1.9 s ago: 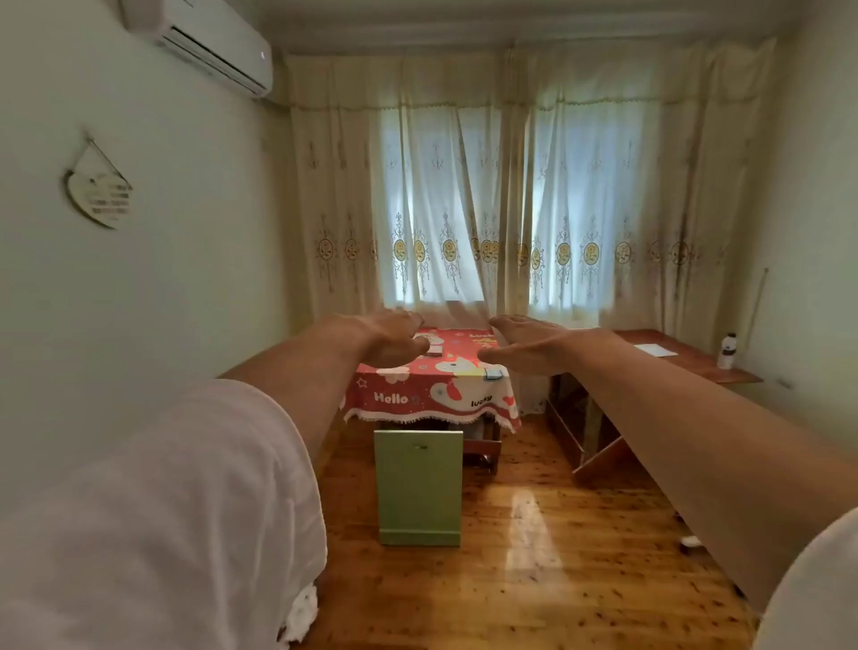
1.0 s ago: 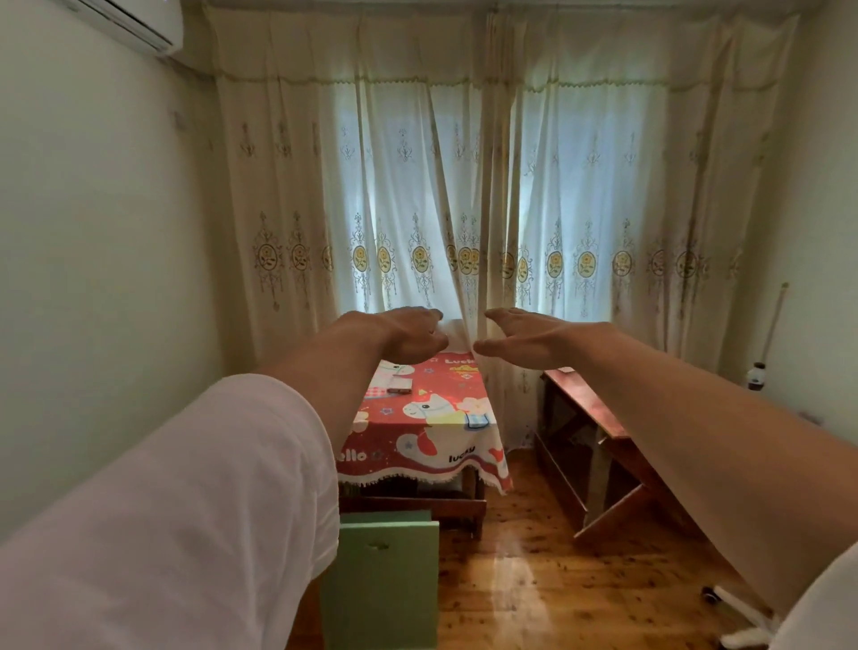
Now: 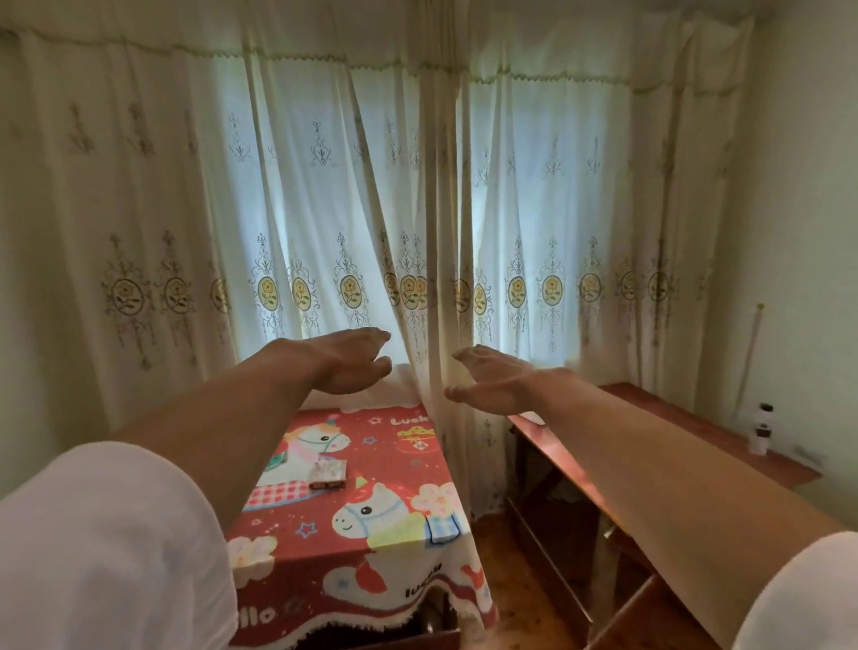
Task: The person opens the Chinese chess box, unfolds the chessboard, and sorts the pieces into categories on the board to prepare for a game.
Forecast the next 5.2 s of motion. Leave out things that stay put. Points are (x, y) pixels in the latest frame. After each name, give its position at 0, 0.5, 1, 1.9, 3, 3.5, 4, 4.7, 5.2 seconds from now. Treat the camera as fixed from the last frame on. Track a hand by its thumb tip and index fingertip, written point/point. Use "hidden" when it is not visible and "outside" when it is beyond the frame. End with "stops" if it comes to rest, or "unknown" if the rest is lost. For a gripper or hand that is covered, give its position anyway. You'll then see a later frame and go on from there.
left hand: (392, 356)/(388, 325) (375, 346)/(372, 326) (424, 325)/(418, 314) (395, 299)/(394, 292) (357, 294)/(356, 287) (311, 302)/(314, 295) (298, 299)/(301, 297) (305, 317)/(309, 307) (309, 387)/(312, 376)
right hand: (442, 388)/(454, 345) (407, 348)/(420, 317) (443, 323)/(447, 303) (417, 305)/(420, 290) (381, 296)/(384, 286) (335, 309)/(342, 298) (317, 302)/(325, 290) (318, 320)/(325, 305) (320, 384)/(327, 368)

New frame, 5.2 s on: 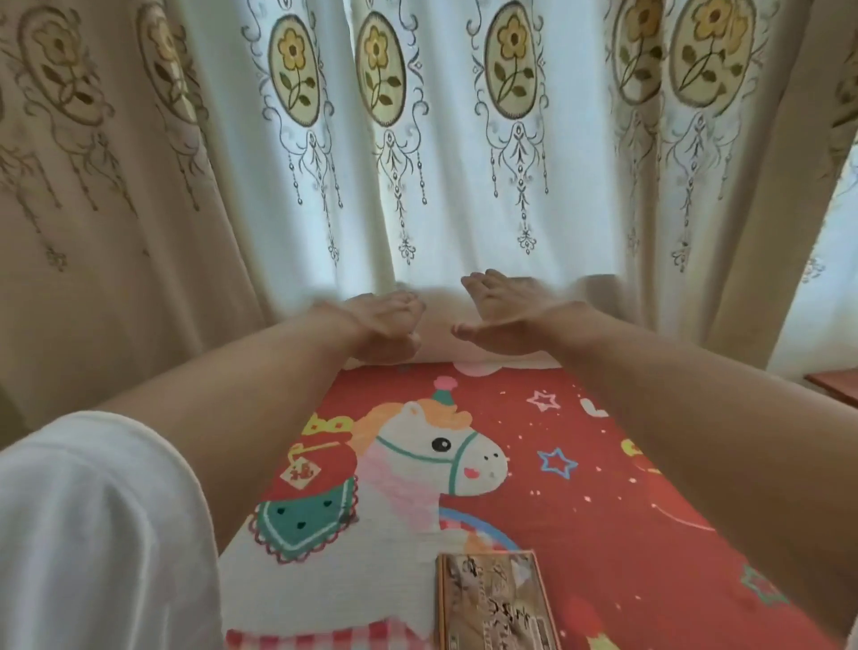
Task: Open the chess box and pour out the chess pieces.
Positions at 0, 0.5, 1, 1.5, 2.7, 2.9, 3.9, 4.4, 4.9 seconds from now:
orange printed chess box lid: (493, 606) (493, 606) (493, 606) (488, 603) (634, 514) (626, 516) (631, 566) stops
shallow cardboard chess box tray: hidden hidden hidden hidden (474, 595) (474, 595) outside outside outside
red-lined chessboard paper: hidden hidden hidden hidden hidden (481, 638) (481, 638) outside (618, 548)
round wooden chess pieces: hidden hidden hidden hidden (464, 592) (464, 592) outside outside outside
left hand: (416, 332)/(420, 297) (425, 513)/(430, 427) (450, 536)/(462, 448) outside/(479, 577) (653, 564)/(633, 495) (639, 565)/(621, 498) outside/(434, 603) outside/(467, 638) outside
right hand: (451, 323)/(464, 272) (502, 517)/(517, 413) (497, 549)/(500, 454) outside/(491, 571) (655, 562)/(640, 491) (642, 561)/(631, 496) outside/(499, 643) outside/(542, 641) (627, 551)/(629, 545)

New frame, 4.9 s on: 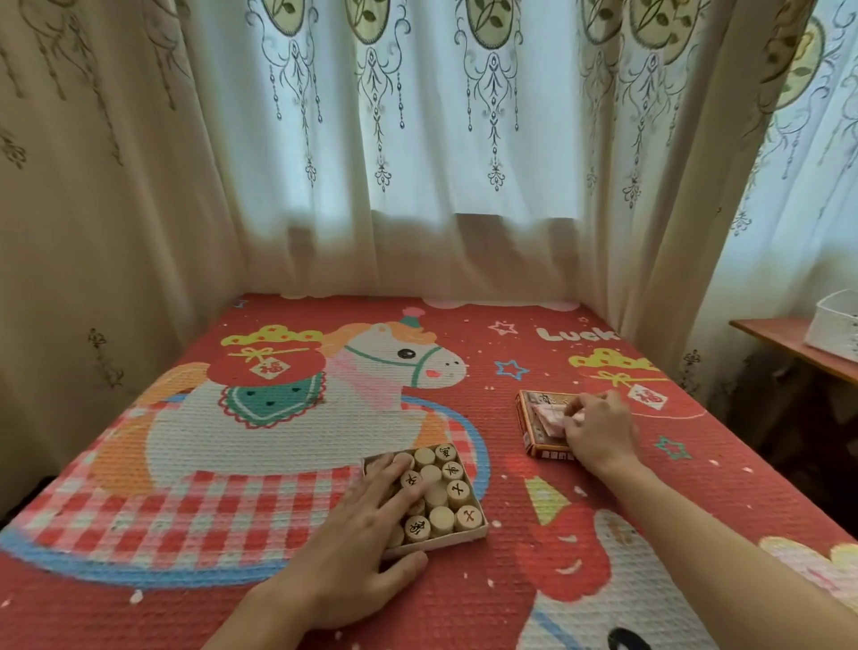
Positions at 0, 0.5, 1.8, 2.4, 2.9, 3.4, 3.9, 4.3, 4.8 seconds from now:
shallow cardboard chess box tray: (426, 500) (422, 492) (467, 494) (451, 470) (432, 455) (431, 452) (442, 440) (462, 424) (459, 427)
round wooden chess pieces: (432, 496) (423, 489) (462, 502) hidden hidden (414, 525) (428, 515) (435, 505) (440, 518)
left hand: (431, 549)/(434, 468) (420, 535)/(427, 469) (403, 481)/(424, 458) (453, 435)/(468, 415) (422, 433)/(432, 418) (417, 436)/(437, 453) (413, 431)/(436, 432) (398, 432)/(419, 421) (402, 435)/(419, 426)
right hand: (565, 421)/(567, 417) (447, 487)/(447, 467) (491, 556)/(473, 437) (426, 436)/(428, 403) (387, 467)/(424, 398) (385, 486)/(435, 393) (403, 467)/(442, 379) (432, 453)/(457, 367) (432, 458)/(458, 369)

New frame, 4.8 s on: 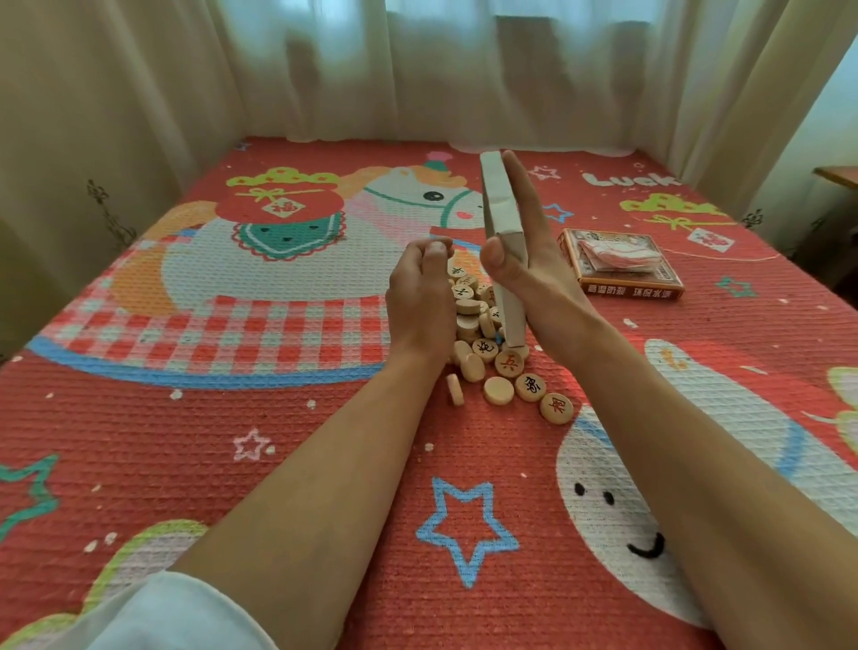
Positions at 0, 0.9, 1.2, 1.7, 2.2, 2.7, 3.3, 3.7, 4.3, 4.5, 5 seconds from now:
shallow cardboard chess box tray: (503, 245) (521, 211) (493, 229) stops
round wooden chess pieces: (480, 335) (496, 336) (496, 336) (478, 330) (453, 325) (318, 339) (298, 329) (268, 335) (286, 324) stops
left hand: (439, 246)/(456, 246) (476, 261)/(472, 227) (455, 264)/(448, 238) (435, 246)/(447, 236) (446, 253)/(456, 256) (335, 244)/(349, 265) (295, 220)/(327, 259) (273, 227)/(300, 258) (489, 257)/(500, 265) (516, 268)/(517, 255) (491, 258)/(505, 263)
right hand: (486, 235)/(509, 160) (575, 207)/(562, 242) (559, 238)/(547, 255) (456, 427)/(476, 283) (427, 366)/(422, 265) (280, 378)/(302, 281) (271, 317)/(307, 251) (228, 366)/(258, 282) (462, 324)/(458, 279) (577, 284)/(577, 268) (580, 272)/(596, 234)

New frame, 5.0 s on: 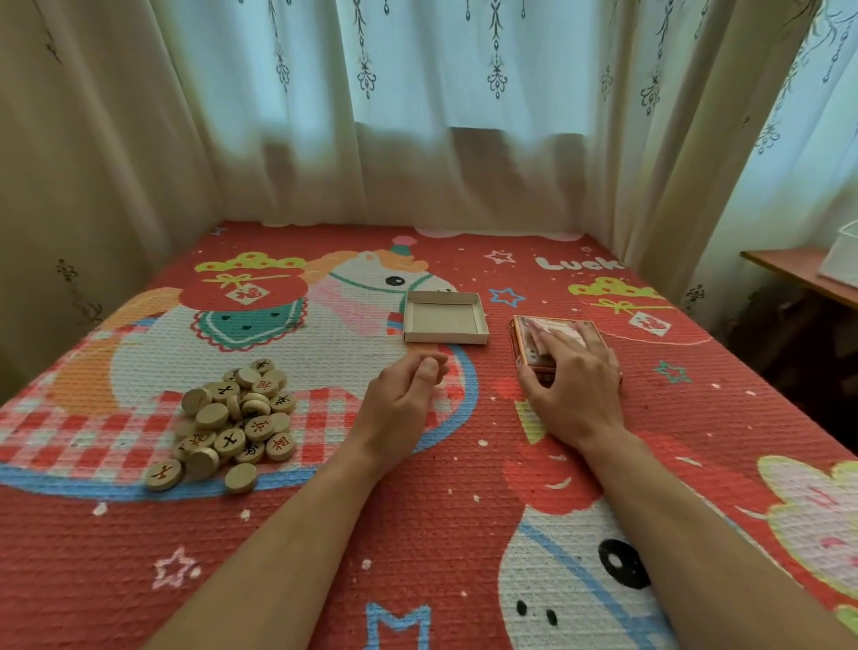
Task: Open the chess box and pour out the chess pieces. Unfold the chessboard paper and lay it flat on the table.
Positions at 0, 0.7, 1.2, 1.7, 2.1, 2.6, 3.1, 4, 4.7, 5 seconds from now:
red-lined chessboard paper: (559, 338) (436, 418) (437, 411) (437, 410) (437, 409) (430, 412) (389, 383) (426, 383) (436, 368) (443, 377)
left hand: (433, 358)/(450, 358) (416, 389)/(426, 382) (422, 452)/(409, 380) (429, 464)/(421, 394) (425, 474)/(420, 391) (424, 453)/(413, 365) (354, 374)/(384, 373) (433, 460)/(406, 356) (400, 436)/(413, 383) (408, 434)/(401, 353)
right hand: (524, 363)/(538, 326) (443, 396)/(448, 343) (462, 381)/(479, 367) (465, 375)/(478, 351) (467, 375)/(479, 351) (459, 373)/(469, 363) (448, 383)/(457, 383) (453, 394)/(455, 381) (439, 401)/(447, 378) (435, 404)/(438, 380)

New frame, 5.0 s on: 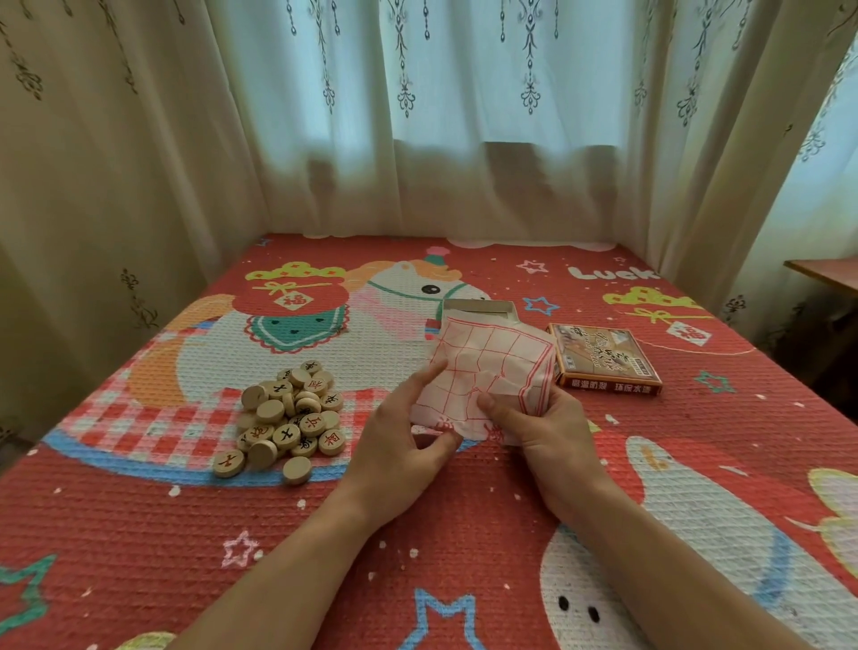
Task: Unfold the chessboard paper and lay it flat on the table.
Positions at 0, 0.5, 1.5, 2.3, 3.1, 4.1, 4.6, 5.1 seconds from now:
red-lined chessboard paper: (488, 378) (481, 368) (426, 386) (453, 405) (473, 415) (484, 388) (482, 398) (483, 424)
left hand: (454, 432)/(448, 355) (426, 396)/(435, 360) (369, 371)/(387, 363) (413, 394)/(415, 395) (432, 400)/(433, 369) (367, 357)/(361, 339) (357, 379)/(373, 362) (416, 397)/(402, 340)
right hand: (481, 403)/(482, 381) (526, 364)/(478, 388) (508, 381)/(484, 383) (490, 404)/(475, 399) (505, 391)/(495, 387) (580, 364)/(576, 361) (586, 370)/(598, 354) (544, 380)/(568, 331)

